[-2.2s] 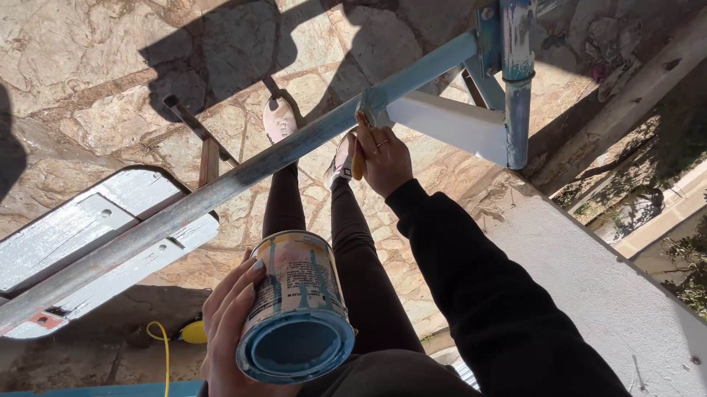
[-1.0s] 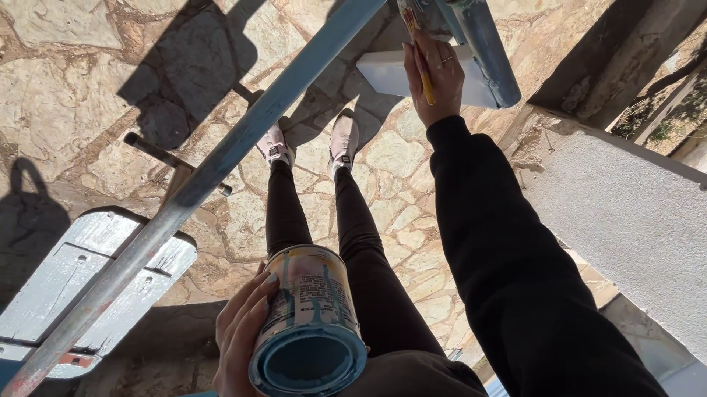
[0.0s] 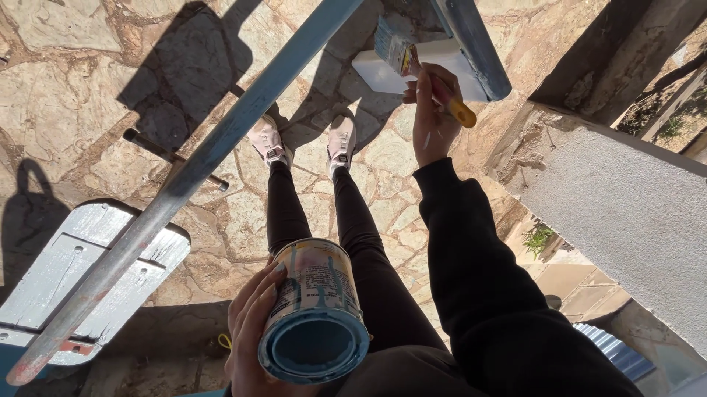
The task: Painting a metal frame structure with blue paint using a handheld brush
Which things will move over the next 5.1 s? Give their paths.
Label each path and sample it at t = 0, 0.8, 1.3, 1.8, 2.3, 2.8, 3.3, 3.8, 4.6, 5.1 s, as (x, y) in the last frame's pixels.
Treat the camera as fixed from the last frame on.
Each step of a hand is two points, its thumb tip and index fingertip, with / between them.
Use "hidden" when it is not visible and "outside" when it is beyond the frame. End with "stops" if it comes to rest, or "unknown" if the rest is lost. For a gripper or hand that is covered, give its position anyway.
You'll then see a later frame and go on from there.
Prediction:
open can of blue paint: (313, 310) (301, 315) (296, 303) (316, 287) (323, 287) (314, 292) (233, 296) (129, 318) (48, 342) (90, 387)
paintbrush with yellow-tipped handle: (423, 75) (385, 42) (416, 53) (384, 67) (385, 78) (370, 105) (372, 23) (206, 169) (148, 238) (327, 54)
left hand: (307, 320)/(269, 290) (297, 335)/(259, 296) (297, 319)/(256, 284) (316, 301)/(278, 266) (321, 297)/(281, 262) (313, 304)/(272, 265) (229, 316)/(198, 275) (144, 332)/(84, 296) (92, 352)/outside outside/(41, 377)
right hand: (421, 72)/(423, 63) (374, 43)/(373, 31) (434, 61)/(417, 50) (408, 76)/(390, 65) (406, 88)/(388, 75) (393, 108)/(375, 97) (357, 30)/(362, 14) (199, 151)/(209, 149) (158, 225)/(158, 216) (322, 37)/(333, 57)

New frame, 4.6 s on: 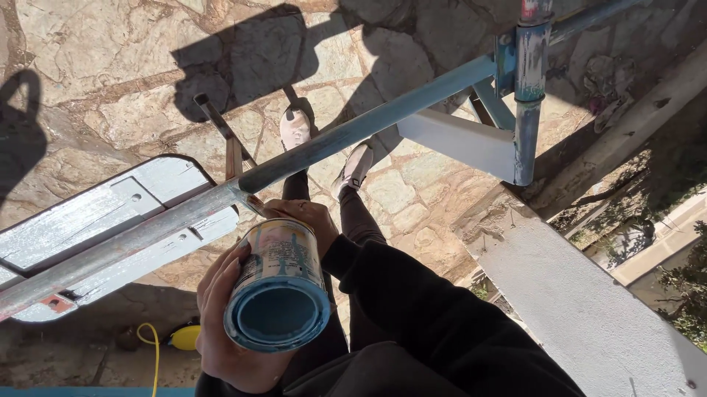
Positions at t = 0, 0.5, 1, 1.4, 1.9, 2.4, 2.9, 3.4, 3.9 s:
open can of blue paint: (277, 285) (300, 332) outside outside outside outside outside outside outside
paintbrush with yellow-tipped handle: (263, 210) (504, 130) outside outside outside outside outside outside outside
left hand: (308, 302)/(234, 266) (330, 351)/(260, 314) outside outside outside outside outside outside outside
right hand: (278, 201)/(278, 193) (515, 122)/(500, 131) outside outside outside outside outside outside outside

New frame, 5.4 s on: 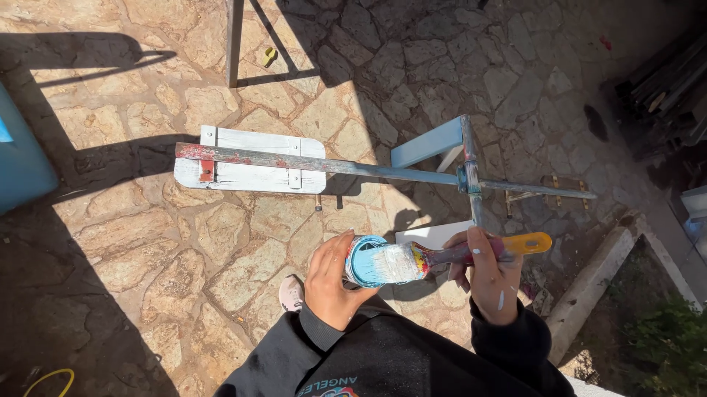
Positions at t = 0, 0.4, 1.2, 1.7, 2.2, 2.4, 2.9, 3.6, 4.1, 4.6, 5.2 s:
open can of blue paint: (367, 261) (378, 255) (424, 200) (412, 161) (361, 158) (353, 161) (346, 158) (345, 160) (348, 161) (351, 160) (359, 159)
paintbrush with yellow-tipped handle: (453, 255) (480, 241) (505, 177) (516, 133) (401, 158) (379, 156) (371, 159) (389, 158) (389, 164) (382, 164) (431, 162)
left hand: (382, 278)/(352, 235) (392, 273)/(364, 230) (435, 216)/(410, 177) (428, 175)/(394, 143) (380, 167)/(343, 148) (367, 168)/(336, 153) (358, 165)/(332, 153) (357, 167)/(331, 154) (359, 171)/(334, 154) (359, 165)/(336, 156) (364, 165)/(345, 154)
right hand: (469, 231)/(447, 254) (506, 219)/(482, 244) (524, 153)/(503, 176) (531, 117)/(510, 132) (409, 148)/(401, 159) (388, 147)/(380, 157) (378, 150)/(373, 160) (391, 149)/(386, 160) (397, 155)/(391, 164) (382, 161)/(383, 164) (432, 153)/(433, 165)

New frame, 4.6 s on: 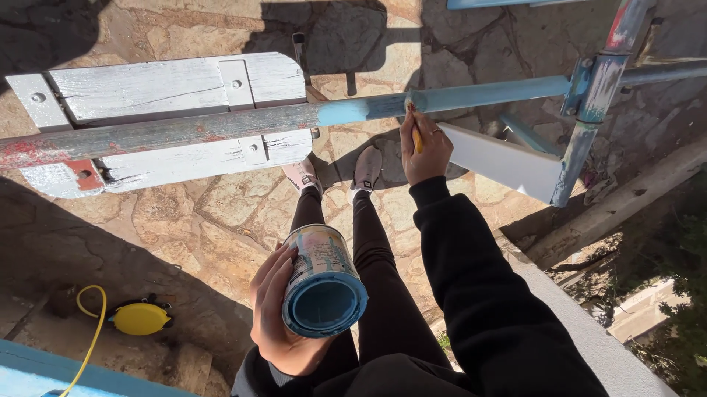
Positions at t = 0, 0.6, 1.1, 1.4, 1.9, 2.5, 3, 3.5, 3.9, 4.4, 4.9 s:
open can of blue paint: (323, 281) (338, 288) (315, 277) (300, 275) (281, 277) (277, 281) (304, 278) (335, 291) (373, 296) (422, 302) (449, 301)
paintbrush with yellow-tipped handle: (413, 121) (518, 99) (374, 60) (437, 60) (416, 54) (471, 54) (518, 70) (350, 131) (509, 109) (499, 113) (546, 123)
left hand: (337, 310)/(288, 268) (348, 317)/(305, 272) (326, 311)/(279, 266) (312, 315)/(266, 263) (293, 310)/(248, 265) (281, 315)/(248, 268) (308, 320)/(273, 263) (347, 309)/(302, 274) (377, 325)/(338, 280) (416, 326)/(386, 282) (437, 315)/(422, 284)
right hand: (414, 117)/(415, 119) (528, 78)/(521, 103) (378, 24)/(387, 54) (438, 23)/(440, 53) (403, 34)/(432, 55) (460, 21)/(465, 57) (522, 45)/(516, 78) (364, 115)/(358, 126) (519, 97)/(505, 110) (494, 111)/(493, 114) (547, 120)/(539, 118)

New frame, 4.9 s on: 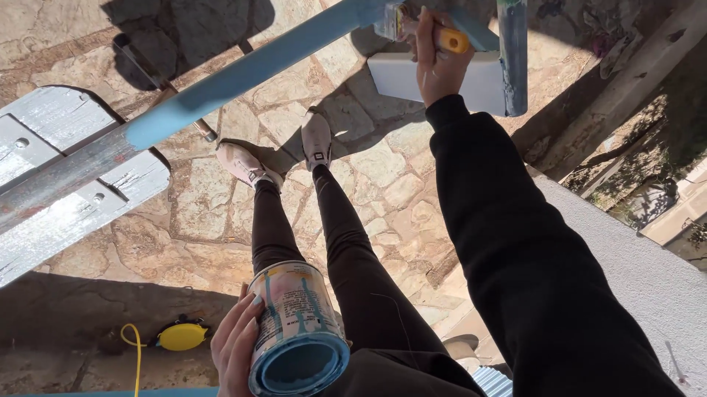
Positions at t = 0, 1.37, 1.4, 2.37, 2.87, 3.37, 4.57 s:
open can of blue paint: (297, 329) (367, 294) (364, 293) (383, 284) (363, 306) (309, 321) outside
paintbrush with yellow-tipped handle: (420, 30) (365, 99) (368, 98) (379, 81) outside hidden (253, 34)
left hand: (276, 356)/(252, 323) (341, 321)/(326, 283) (338, 320)/(323, 282) (379, 325)/(338, 273) (378, 332)/(321, 294) (325, 329)/(266, 314) outside
right hand: (417, 25)/(409, 26) (374, 102)/(379, 85) (377, 104)/(382, 86) (383, 84)/(387, 68) outside unknown

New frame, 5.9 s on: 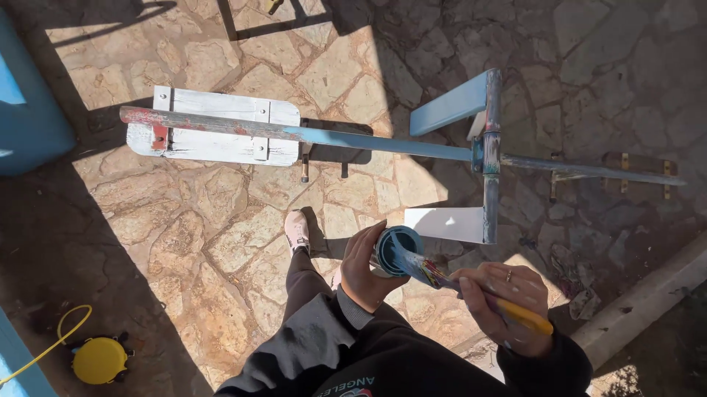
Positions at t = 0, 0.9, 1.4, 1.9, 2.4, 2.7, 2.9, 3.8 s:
open can of blue paint: (397, 251) (388, 309) (359, 305) (287, 286) (248, 275) (235, 273) (237, 274) (256, 186)
paintbrush with yellow-tipped handle: (466, 288) (451, 395) (402, 390) (316, 369) (280, 309) (284, 299) (290, 305) (309, 160)
left hand: (413, 268)/(383, 225) (398, 331)/(369, 281) (373, 327)/(338, 276) (312, 307)/(265, 256) (266, 297)/(228, 243) (251, 296)/(216, 242) (251, 297)/(219, 243) (277, 204)/(227, 159)
right hand: (465, 277)/(459, 280) (436, 390)/(434, 375) (385, 379)/(385, 377) (308, 356)/(311, 352) (279, 286)/(275, 299) (301, 274)/(286, 291) (307, 282)/(293, 297) (315, 123)/(307, 153)

